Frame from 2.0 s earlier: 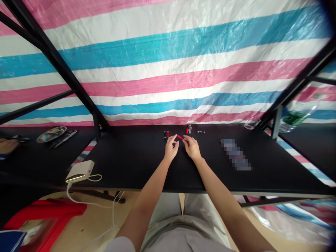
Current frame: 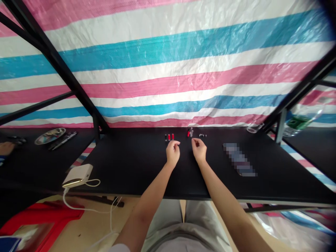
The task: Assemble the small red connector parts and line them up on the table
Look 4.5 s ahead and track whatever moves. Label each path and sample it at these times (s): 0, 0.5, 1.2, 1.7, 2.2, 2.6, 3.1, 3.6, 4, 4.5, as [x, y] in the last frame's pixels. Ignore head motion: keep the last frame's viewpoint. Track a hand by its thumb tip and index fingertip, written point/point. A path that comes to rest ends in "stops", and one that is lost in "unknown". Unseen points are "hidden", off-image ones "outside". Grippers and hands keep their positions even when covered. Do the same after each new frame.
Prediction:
red connector sleeve: [188, 134] [187, 136] [186, 140] [177, 141] [178, 141] [175, 140] [175, 139] [175, 138] [181, 140] [178, 137]
gray connector insert: [191, 134] [191, 134] [191, 134] [191, 134] [188, 138] [180, 138] [180, 138] [180, 140] [184, 142] [178, 140]
left hand: [176, 145]/[180, 143] [189, 140]/[190, 128] [185, 141]/[184, 141] [177, 142]/[175, 142] [177, 143]/[175, 142] [175, 142]/[173, 141] [174, 141]/[172, 140] [174, 142]/[171, 136] [181, 147]/[179, 137] [172, 145]/[172, 140]
right hand: [193, 139]/[192, 138] [197, 139]/[196, 139] [196, 140]/[194, 138] [186, 141]/[189, 136] [187, 140]/[187, 136] [185, 142]/[184, 138] [185, 143]/[182, 139] [185, 143]/[182, 140] [184, 143]/[182, 141] [178, 140]/[179, 140]

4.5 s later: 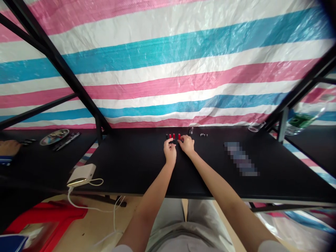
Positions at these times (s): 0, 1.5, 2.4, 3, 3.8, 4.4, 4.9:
black connector sleeve: hidden hidden [185, 145] [183, 146] [180, 143] [184, 143] [187, 137]
gray connector insert: [192, 131] hidden [187, 144] [185, 146] [185, 142] [187, 144] [187, 140]
left hand: [173, 145]/[173, 139] [174, 145]/[175, 141] [185, 148]/[187, 141] [184, 148]/[185, 145] [182, 144]/[180, 142] [184, 145]/[183, 143] [178, 143]/[177, 141]
right hand: [180, 140]/[180, 140] [189, 132]/[188, 130] [186, 148]/[186, 141] [186, 148]/[184, 145] [189, 144]/[187, 142] [189, 146]/[185, 141] [187, 140]/[187, 139]

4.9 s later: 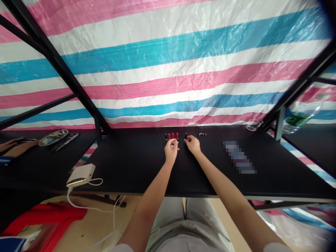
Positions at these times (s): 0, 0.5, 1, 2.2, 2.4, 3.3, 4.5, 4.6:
black connector sleeve: [186, 136] [184, 134] [185, 135] [185, 135] [185, 135] hidden [184, 145] [183, 145]
left hand: [177, 142]/[176, 140] [175, 141]/[175, 140] [176, 141]/[177, 142] [176, 143]/[178, 144] [176, 143]/[178, 144] [188, 140]/[185, 130] [183, 145]/[183, 142] [182, 144]/[183, 142]
right hand: [185, 139]/[186, 138] [183, 139]/[185, 138] [189, 144]/[187, 142] [190, 145]/[187, 143] [190, 145]/[188, 143] [194, 143]/[192, 140] [190, 143]/[187, 146] [189, 143]/[187, 146]

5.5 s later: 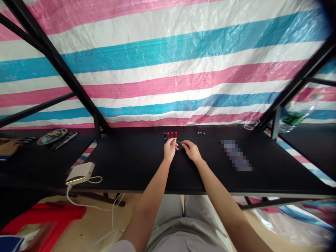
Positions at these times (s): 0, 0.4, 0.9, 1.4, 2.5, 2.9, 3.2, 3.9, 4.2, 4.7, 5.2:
red connector sleeve: [176, 134] [176, 134] [176, 134] [176, 134] [176, 134] [176, 134] [176, 134] [177, 137] [178, 139] stops
black connector sleeve: [177, 142] [178, 142] [181, 145] [187, 130] stops
gray connector insert: [176, 138] [176, 138] [176, 138] [176, 138] [176, 138] [176, 138] [176, 138] [179, 139] [180, 140] stops
gray connector insert: [181, 143] [181, 140] [182, 144] hidden [189, 129] stops
left hand: [176, 140]/[177, 139] [179, 141]/[178, 142] [180, 142]/[180, 144] [178, 142]/[179, 144] [178, 142]/[179, 145] [178, 143]/[179, 145] [179, 143]/[180, 145] [180, 140]/[176, 127] [178, 136]/[179, 134] [177, 139]/[178, 139] [176, 139]/[176, 140]
right hand: [183, 145]/[181, 144] [185, 143]/[183, 142] [180, 147]/[181, 147] [187, 133]/[188, 132] [188, 134]/[188, 132] [188, 134]/[189, 131] [188, 137]/[190, 132] [191, 139]/[191, 137] [190, 139]/[190, 137] [184, 141]/[182, 144] [183, 143]/[182, 141]

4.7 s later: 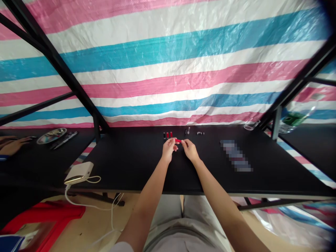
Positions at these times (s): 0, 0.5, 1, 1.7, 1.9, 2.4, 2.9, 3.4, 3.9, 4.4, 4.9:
red connector sleeve: [178, 141] [177, 140] [176, 141] [178, 143] [179, 142] [181, 142] [190, 134] [186, 133] stops
gray connector insert: [181, 141] [181, 141] [179, 142] [179, 139] [180, 140] [182, 140] [184, 137] [186, 135] [188, 133] stops
left hand: [175, 139]/[176, 139] [175, 139]/[175, 140] [174, 139]/[173, 140] [178, 143]/[179, 141] [179, 144]/[180, 142] [180, 145]/[180, 142] [178, 146]/[180, 143] stops
right hand: [183, 141]/[181, 145] [181, 143]/[181, 141] [181, 144]/[179, 143] [182, 144]/[180, 143] [182, 145]/[180, 143] [183, 144]/[182, 143] [188, 135]/[189, 136] [185, 135]/[186, 136] [188, 136]/[188, 134] stops

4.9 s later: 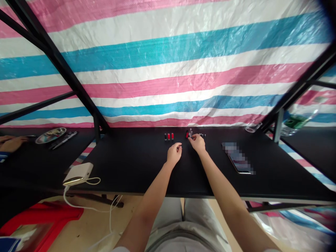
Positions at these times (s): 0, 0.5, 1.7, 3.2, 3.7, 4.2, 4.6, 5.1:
red connector sleeve: [173, 136] hidden [181, 143] [175, 142] [185, 139] [187, 137] stops
gray connector insert: [173, 139] hidden [185, 143] [186, 141] [191, 137] stops
left hand: [180, 148]/[182, 144] [177, 140]/[172, 130] [178, 142]/[179, 141] [178, 143]/[176, 142] [186, 141]/[186, 140] [188, 139]/[187, 139] [188, 141]/[187, 140] [174, 143]/[172, 134]
right hand: [190, 138]/[192, 138] [188, 142]/[187, 142] [186, 143]/[184, 144] [189, 144]/[190, 144] [192, 140]/[192, 139] [192, 139]/[193, 139] [192, 140]/[193, 139] [185, 144]/[184, 145]

